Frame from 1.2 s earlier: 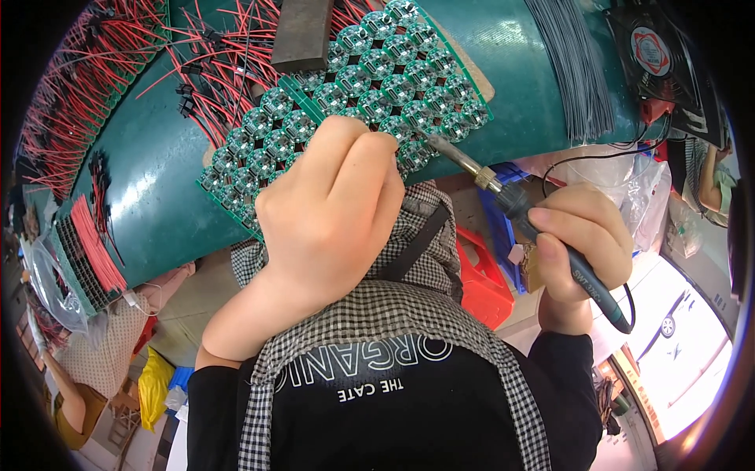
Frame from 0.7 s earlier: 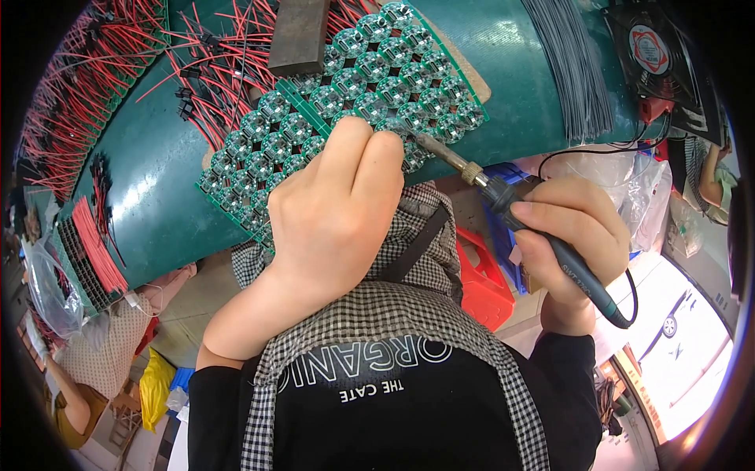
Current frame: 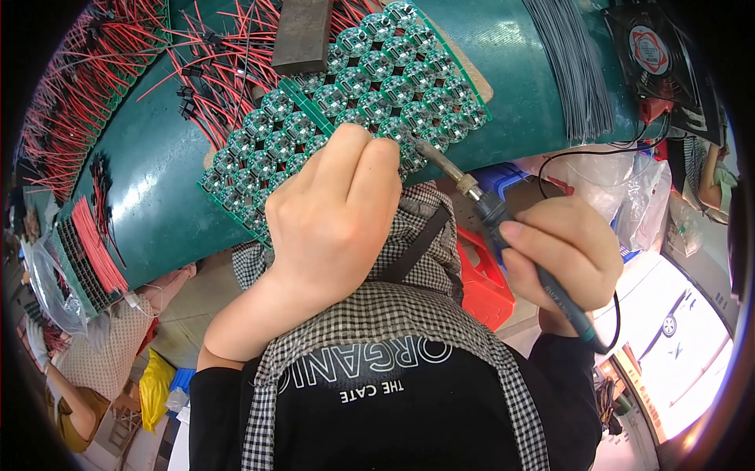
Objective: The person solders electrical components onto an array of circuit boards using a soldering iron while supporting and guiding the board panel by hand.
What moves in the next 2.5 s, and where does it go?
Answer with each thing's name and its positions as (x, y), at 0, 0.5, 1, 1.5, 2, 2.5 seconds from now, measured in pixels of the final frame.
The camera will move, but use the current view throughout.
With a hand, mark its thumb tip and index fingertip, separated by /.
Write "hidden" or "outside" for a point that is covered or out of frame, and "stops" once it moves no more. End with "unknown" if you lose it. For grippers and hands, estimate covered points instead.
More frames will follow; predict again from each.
soldering iron with dark handle: (495, 218) (521, 213) (497, 215) (521, 206) (501, 179) (500, 169)
left hand: (375, 166)/(384, 154) (374, 168)/(381, 142) (381, 162)/(389, 136) (355, 144)/(360, 126) (356, 143)/(364, 131) (363, 145)/(368, 132)
right hand: (500, 243)/(511, 226) (523, 238)/(537, 212) (494, 243)/(506, 228) (536, 235)/(547, 207) (508, 210)/(519, 182) (507, 208)/(518, 174)

